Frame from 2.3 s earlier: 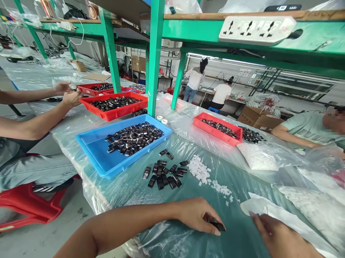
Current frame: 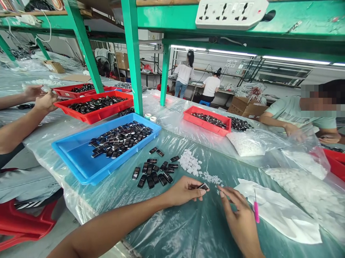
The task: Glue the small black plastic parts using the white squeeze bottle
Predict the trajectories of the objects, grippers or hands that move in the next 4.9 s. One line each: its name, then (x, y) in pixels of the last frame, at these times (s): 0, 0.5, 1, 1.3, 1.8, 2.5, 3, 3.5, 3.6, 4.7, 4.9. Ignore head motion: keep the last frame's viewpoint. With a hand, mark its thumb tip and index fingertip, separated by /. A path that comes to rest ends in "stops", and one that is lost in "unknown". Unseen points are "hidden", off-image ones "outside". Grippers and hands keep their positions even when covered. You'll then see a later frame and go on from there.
small black plastic shell: (202, 187) (204, 194) (202, 195) (203, 198) (203, 200) (203, 204) (160, 138) hidden hidden hidden hidden
small black plastic shell: (160, 153) (160, 153) (160, 153) (160, 153) (160, 153) (160, 153) (160, 153) (160, 153) (160, 154) (192, 166) (196, 169)
small white plastic insert: (218, 192) (218, 192) (217, 193) (212, 200) (213, 204) hidden hidden hidden hidden hidden hidden
left hand: (210, 193)/(210, 198) (213, 202)/(213, 204) (212, 204)/(213, 203) (212, 205)/(214, 206) (212, 208)/(214, 212) (209, 212)/(211, 214) (161, 140)/(163, 138) (153, 146)/(158, 143) (156, 151)/(162, 148) (195, 166)/(198, 166) (200, 178)/(199, 172)
right hand: (222, 195)/(217, 187) (222, 194)/(219, 195) (221, 196)/(218, 195) (218, 201)/(214, 201) (216, 200)/(213, 198) (213, 202)/(209, 200) (217, 199)/(212, 198) (211, 203)/(205, 205) (211, 204)/(205, 206) (209, 203)/(203, 206) (213, 203)/(209, 204)

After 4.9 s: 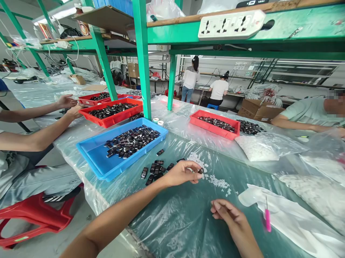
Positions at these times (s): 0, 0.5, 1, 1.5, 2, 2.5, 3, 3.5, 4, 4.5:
small black plastic shell: (201, 171) (202, 186) (206, 193) (207, 197) (205, 196) (204, 195) (204, 195) (203, 193) stops
pink-handled pick tool: (267, 217) (267, 217) (267, 214) (268, 211) (274, 235) (248, 226) (245, 224) (231, 229) (228, 233) (240, 232)
small white plastic insert: hidden hidden hidden hidden hidden hidden hidden hidden (209, 193) (201, 202)
left hand: (204, 177)/(203, 173) (208, 193)/(206, 187) (212, 201)/(213, 197) (211, 206)/(211, 198) (210, 207)/(212, 197) (209, 206)/(211, 197) (209, 205)/(210, 197) (209, 203)/(208, 195) (207, 199)/(205, 194) (205, 198)/(207, 193)
right hand: (217, 203)/(213, 205) (268, 202)/(271, 207) (274, 206)/(269, 203) (268, 208)/(265, 204) (266, 230)/(252, 220) (238, 222)/(228, 217) (234, 218)/(225, 213) (222, 221)/(214, 214) (219, 223)/(213, 214) (228, 222)/(222, 217)

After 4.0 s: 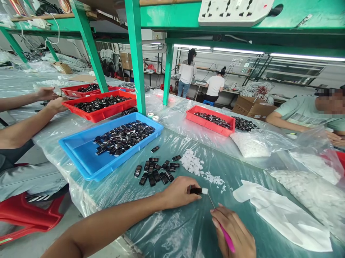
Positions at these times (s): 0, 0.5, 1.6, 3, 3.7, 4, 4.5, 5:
small black plastic shell: (196, 191) (197, 191) (200, 191) (200, 191) (200, 189) (202, 188) stops
pink-handled pick tool: (224, 232) (236, 231) (229, 204) (229, 204) (232, 205) (234, 204) (231, 202) (231, 201)
small white plastic insert: (205, 191) (197, 200) stops
left hand: (204, 198)/(201, 193) (201, 197)/(203, 192) (205, 200)/(205, 189) (205, 201)/(202, 186) (205, 193)/(204, 189) (205, 197)/(207, 186) stops
right hand: (215, 223)/(209, 214) (224, 223)/(219, 218) (226, 199)/(220, 196) (225, 198)/(219, 196) (227, 199)/(219, 197) (229, 199)/(222, 196) stops

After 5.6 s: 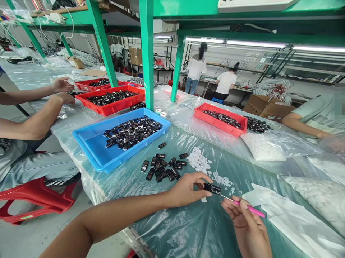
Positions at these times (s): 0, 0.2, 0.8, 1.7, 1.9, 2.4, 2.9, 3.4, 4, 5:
small black plastic shell: (212, 188) (212, 188) (213, 189) (213, 189) (213, 189) (213, 189) (213, 190) (213, 192) (213, 199) (209, 199)
pink-handled pick tool: (245, 206) (247, 207) (247, 208) (248, 208) (248, 208) (248, 208) (247, 208) (247, 208) (253, 213) (253, 228)
left hand: (213, 196)/(214, 185) (214, 195)/(213, 186) (215, 195)/(213, 187) (216, 196)/(213, 187) (215, 196)/(213, 187) (215, 196)/(213, 188) (215, 197)/(214, 188) (215, 198)/(214, 188) (216, 206)/(215, 196) (209, 204)/(219, 200)
right hand: (242, 201)/(235, 199) (243, 202)/(235, 200) (242, 202)/(233, 201) (243, 202)/(234, 199) (242, 202)/(234, 199) (242, 203)/(234, 199) (243, 202)/(234, 200) (242, 203)/(233, 200) (244, 209)/(238, 208) (238, 219)/(231, 216)

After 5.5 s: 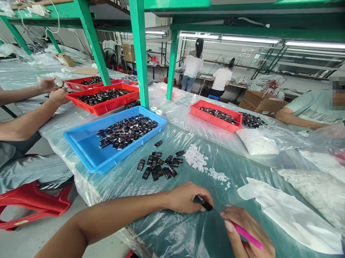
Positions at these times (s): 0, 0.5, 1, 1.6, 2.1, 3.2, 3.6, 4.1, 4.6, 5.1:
small black plastic shell: (204, 203) (205, 205) (205, 206) (206, 207) (206, 207) (201, 174) (199, 170) (200, 173) (210, 195) (211, 198)
pink-handled pick tool: (238, 229) (236, 222) (238, 221) (238, 222) (241, 226) (281, 216) (275, 213) stops
small white plastic insert: (200, 196) (200, 196) (200, 196) (200, 196) (200, 196) (200, 196) (200, 196) (203, 194) (221, 191) (216, 194)
left hand: (205, 209)/(217, 208) (207, 213)/(218, 213) (208, 216)/(218, 214) (207, 216)/(218, 214) (208, 216)/(219, 215) (206, 182)/(207, 173) (204, 178)/(205, 169) (206, 181)/(207, 173) (213, 199)/(218, 200) (214, 204)/(220, 205)
right hand: (227, 223)/(222, 221) (225, 221)/(221, 219) (226, 217)/(221, 217) (227, 219)/(221, 218) (227, 220)/(223, 222) (287, 217)/(278, 204) (223, 205)/(219, 197) (207, 198)/(203, 191) (225, 193)/(217, 190) (221, 199)/(214, 191)

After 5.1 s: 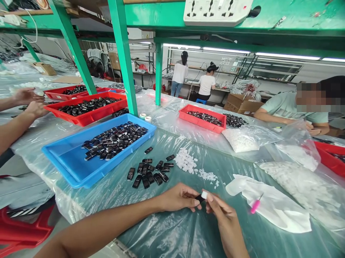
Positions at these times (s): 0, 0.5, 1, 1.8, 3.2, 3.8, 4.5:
small black plastic shell: (199, 199) (198, 197) (200, 197) (196, 190) (194, 193) stops
white squeeze bottle: (236, 186) (236, 186) (236, 186) (236, 186) (222, 199) (224, 203) (224, 204)
small white plastic insert: (204, 194) (203, 195) (204, 193) (198, 189) hidden hidden hidden
left hand: (202, 204)/(209, 204) (202, 203)/(207, 205) (202, 202)/(208, 206) (200, 198)/(201, 191) (201, 202)/(201, 194) (201, 203)/(203, 195) (200, 204)/(203, 197)
right hand: (209, 199)/(203, 192) (206, 200)/(201, 191) (208, 201)/(206, 191) (238, 193)/(245, 184) (228, 193)/(219, 193) (225, 199)/(222, 196) (223, 202)/(222, 197)

